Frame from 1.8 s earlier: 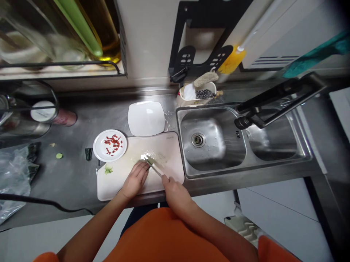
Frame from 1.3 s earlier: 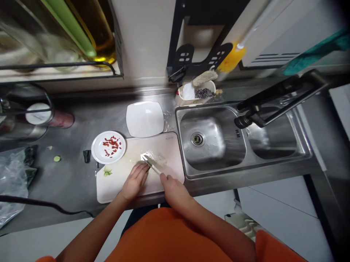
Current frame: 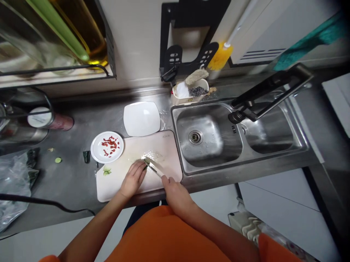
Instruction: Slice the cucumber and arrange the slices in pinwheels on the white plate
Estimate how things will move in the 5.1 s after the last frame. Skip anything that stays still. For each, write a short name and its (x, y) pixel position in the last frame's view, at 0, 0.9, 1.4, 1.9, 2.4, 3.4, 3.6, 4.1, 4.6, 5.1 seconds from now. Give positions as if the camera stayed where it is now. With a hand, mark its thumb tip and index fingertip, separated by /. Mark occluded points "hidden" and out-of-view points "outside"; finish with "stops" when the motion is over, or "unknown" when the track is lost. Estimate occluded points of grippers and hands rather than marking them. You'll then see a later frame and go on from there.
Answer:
steel kitchen knife: (157, 171) (157, 169) (154, 166) (151, 164) (157, 169) (156, 170) (155, 168) (152, 164) (156, 163) (157, 171)
right hand: (172, 188)/(165, 184) (171, 186)/(164, 182) (166, 179)/(161, 177) (163, 176)/(157, 174) (171, 187)/(163, 182) (170, 188)/(163, 182) (168, 183)/(162, 181) (162, 175)/(157, 175) (167, 178)/(160, 173) (172, 188)/(164, 184)

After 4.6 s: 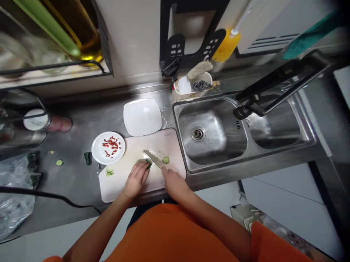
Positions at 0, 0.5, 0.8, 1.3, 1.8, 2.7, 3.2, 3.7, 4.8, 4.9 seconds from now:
steel kitchen knife: (159, 163) (161, 171) (161, 171) (160, 170) (157, 167) (160, 166) (160, 172) (160, 172) (153, 163) (154, 163)
right hand: (170, 178)/(163, 173) (176, 188)/(168, 183) (177, 193)/(169, 185) (175, 194)/(168, 184) (169, 181)/(163, 179) (173, 181)/(166, 174) (174, 189)/(168, 184) (175, 191)/(168, 184) (163, 174)/(158, 171) (165, 175)/(159, 171)

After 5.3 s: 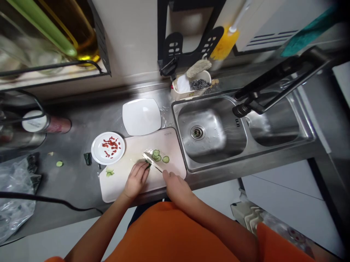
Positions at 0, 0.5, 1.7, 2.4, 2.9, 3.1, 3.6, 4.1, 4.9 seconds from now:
steel kitchen knife: (158, 167) (159, 170) (152, 163) (159, 169) (159, 170) (159, 170) (155, 166) (151, 161) (158, 168)
right hand: (172, 181)/(165, 177) (174, 190)/(167, 183) (162, 173)/(158, 172) (173, 185)/(167, 181) (171, 191)/(167, 184) (172, 187)/(166, 182) (167, 178)/(162, 177) (161, 172)/(156, 169) (171, 183)/(164, 179)

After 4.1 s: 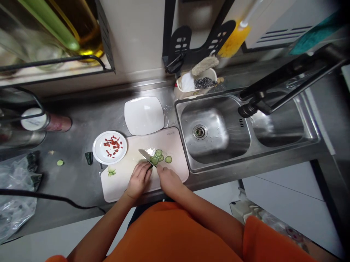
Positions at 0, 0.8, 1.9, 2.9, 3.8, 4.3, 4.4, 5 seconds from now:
steel kitchen knife: (154, 162) (161, 169) (157, 166) (159, 162) (171, 167) (174, 167) (175, 169) (184, 181)
long dark green cucumber: (140, 177) (140, 177) (140, 177) (137, 181) (106, 182) (107, 191) stops
round cucumber slice: hidden hidden hidden hidden (163, 170) (163, 168) (160, 164) (161, 151)
left hand: (149, 170)/(151, 165) (149, 171)/(151, 165) (150, 170)/(151, 166) (146, 175)/(148, 165) (113, 177)/(95, 173) (166, 168)/(165, 164) (164, 164)/(163, 160) (160, 152)/(158, 149)
right hand: (164, 173)/(158, 170) (174, 184)/(167, 180) (169, 179)/(164, 177) (172, 175)/(165, 170) (177, 173)/(173, 169) (178, 173)/(173, 169) (180, 174)/(174, 170) (191, 188)/(185, 182)

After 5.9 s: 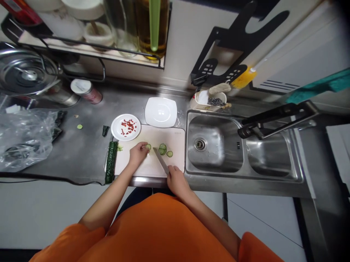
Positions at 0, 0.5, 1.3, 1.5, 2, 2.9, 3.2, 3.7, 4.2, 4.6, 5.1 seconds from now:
steel kitchen knife: (164, 165) (162, 162) (156, 160) (156, 160) (156, 160) (161, 166) (163, 168) (164, 169) (165, 170) (166, 172) (166, 167)
round cucumber slice: (148, 147) (147, 146) (148, 146) (148, 146) (148, 146) (147, 146) (145, 142) (144, 141) (136, 142) stops
round cucumber slice: hidden hidden hidden hidden hidden hidden hidden hidden (161, 151) (161, 151) (154, 150)
left hand: (148, 148)/(147, 144) (147, 148)/(148, 143) (146, 149)/(146, 144) (146, 150)/(146, 144) (147, 149)/(146, 144) (146, 150)/(145, 144) (142, 145)/(140, 138) (145, 144)/(146, 139) (154, 149)/(156, 144) (159, 151)/(158, 151) unknown
right hand: (171, 174)/(167, 171) (170, 173)/(165, 169) (164, 170)/(159, 165) (163, 170)/(158, 165) (163, 169)/(159, 165) (170, 178)/(164, 172) (173, 182)/(167, 175) (175, 184)/(168, 178) (175, 184)/(169, 178) (177, 186)/(169, 180) (175, 181)/(170, 173)

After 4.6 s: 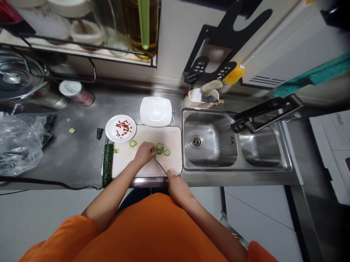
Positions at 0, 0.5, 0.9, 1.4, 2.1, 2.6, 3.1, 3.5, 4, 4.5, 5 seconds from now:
steel kitchen knife: (164, 170) (164, 166) (164, 164) (156, 161) (155, 161) (156, 162) (161, 167) (161, 167) (162, 170) (162, 167) (163, 163)
round cucumber slice: (159, 151) (152, 149) (146, 148) (146, 147) (146, 147) (146, 148) (136, 145) (133, 143) stops
round cucumber slice: hidden (159, 147) (159, 147) (159, 147) (159, 147) (159, 147) (159, 147) (159, 147) (160, 146) (148, 147) (145, 151)
right hand: (176, 183)/(168, 178) (174, 178)/(168, 172) (173, 177)/(168, 170) (165, 171)/(159, 166) (163, 171)/(158, 166) (163, 174)/(159, 168) (172, 182)/(166, 175) (172, 180)/(165, 174) (172, 180)/(165, 174) (172, 179)/(167, 173) (172, 176)/(166, 170)

